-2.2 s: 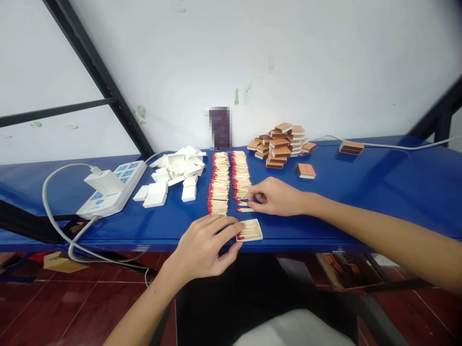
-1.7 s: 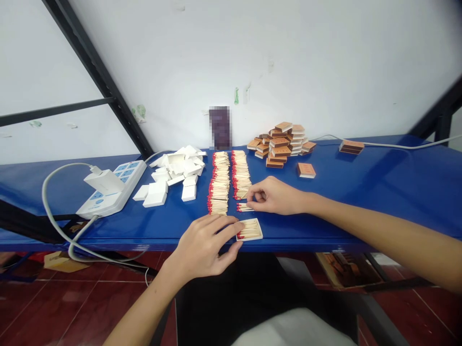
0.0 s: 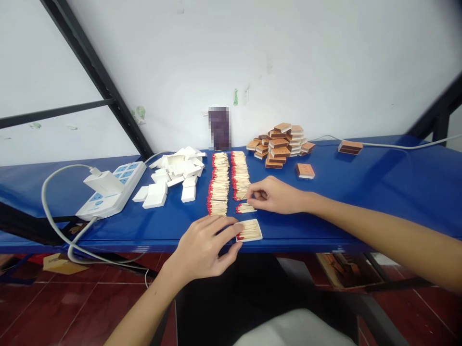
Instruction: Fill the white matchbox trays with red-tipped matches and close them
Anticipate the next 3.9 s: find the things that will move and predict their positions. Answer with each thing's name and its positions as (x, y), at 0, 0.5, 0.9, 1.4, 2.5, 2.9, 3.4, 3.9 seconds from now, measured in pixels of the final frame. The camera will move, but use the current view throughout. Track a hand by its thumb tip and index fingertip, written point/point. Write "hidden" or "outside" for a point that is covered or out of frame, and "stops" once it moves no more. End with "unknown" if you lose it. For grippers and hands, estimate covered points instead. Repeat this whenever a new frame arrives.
right hand: (251, 202)/(252, 205) (250, 195)/(248, 192) (251, 195)/(251, 195) (255, 205)/(254, 204) (251, 201)/(251, 200) (247, 199)/(249, 200) (249, 209)/(250, 209) (248, 210)/(251, 211)

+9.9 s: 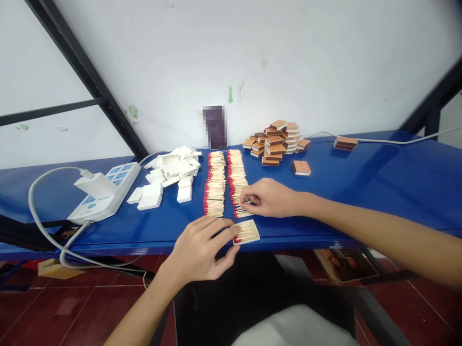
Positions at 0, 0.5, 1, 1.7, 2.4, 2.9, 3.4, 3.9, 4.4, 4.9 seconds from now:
right hand: (246, 206)/(245, 208) (247, 205)/(246, 206) (247, 209)/(249, 211) (245, 205)/(245, 208) (248, 201)/(247, 204) (250, 204)/(249, 206) (248, 202)/(248, 203) (244, 202)/(245, 203) (244, 205)/(245, 207) (242, 215)/(253, 210)

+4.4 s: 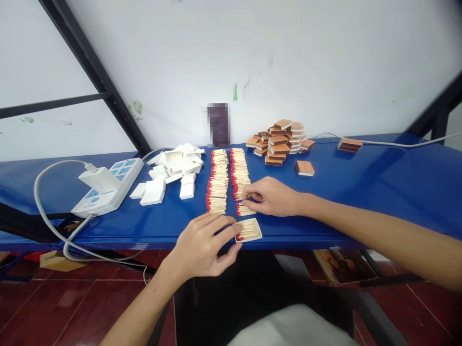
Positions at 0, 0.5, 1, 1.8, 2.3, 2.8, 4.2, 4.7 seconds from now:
right hand: (247, 203)/(248, 205) (244, 213)/(256, 209) (244, 208)/(253, 207) (244, 205)/(253, 206) (245, 202)/(253, 204) (245, 210)/(246, 206) (245, 215)/(245, 213) (244, 214)/(241, 214)

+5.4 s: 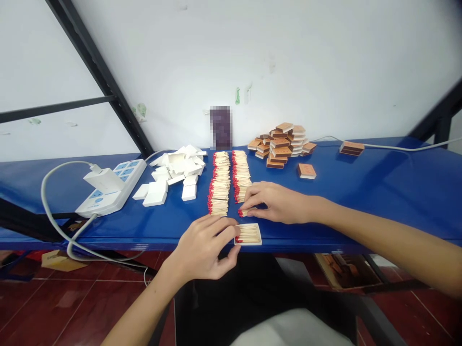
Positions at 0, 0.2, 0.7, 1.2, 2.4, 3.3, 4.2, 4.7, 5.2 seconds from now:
small bunch of red-tipped matches: (247, 212) (246, 212) (247, 213) (249, 209) (252, 206) (243, 218) (244, 223) (245, 225) (244, 227)
left hand: (236, 243)/(240, 238) (236, 243)/(241, 238) (236, 243)/(244, 229) (233, 240)/(240, 222) (235, 241)/(242, 222) (234, 240)/(229, 231) (235, 239)/(224, 242) stops
right hand: (246, 216)/(242, 217) (246, 216)/(239, 213) (247, 215)/(246, 219) (250, 212)/(245, 215) (260, 213)/(262, 213) (248, 226)/(241, 228) (251, 231)/(243, 232) (249, 235)/(243, 233) (248, 227)/(257, 228)

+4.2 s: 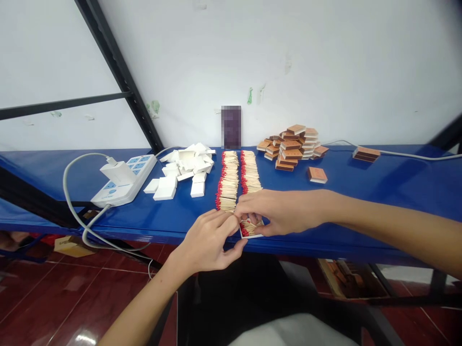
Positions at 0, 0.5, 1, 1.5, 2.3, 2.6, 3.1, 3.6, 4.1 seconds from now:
left hand: (242, 237)/(232, 240) (242, 238)/(232, 241) (243, 238)/(233, 240) (243, 238)/(245, 226) (244, 239)/(248, 229) (244, 239)/(248, 229) (244, 239)/(249, 228) (244, 238)/(247, 230) (245, 239)/(252, 226)
right hand: (259, 231)/(252, 231) (257, 234)/(251, 232) (256, 227)/(265, 229) (258, 233)/(260, 235) (260, 230)/(264, 234) (260, 225)/(266, 228) (257, 224)/(266, 226) (258, 226)/(261, 227) (257, 226)/(263, 225)

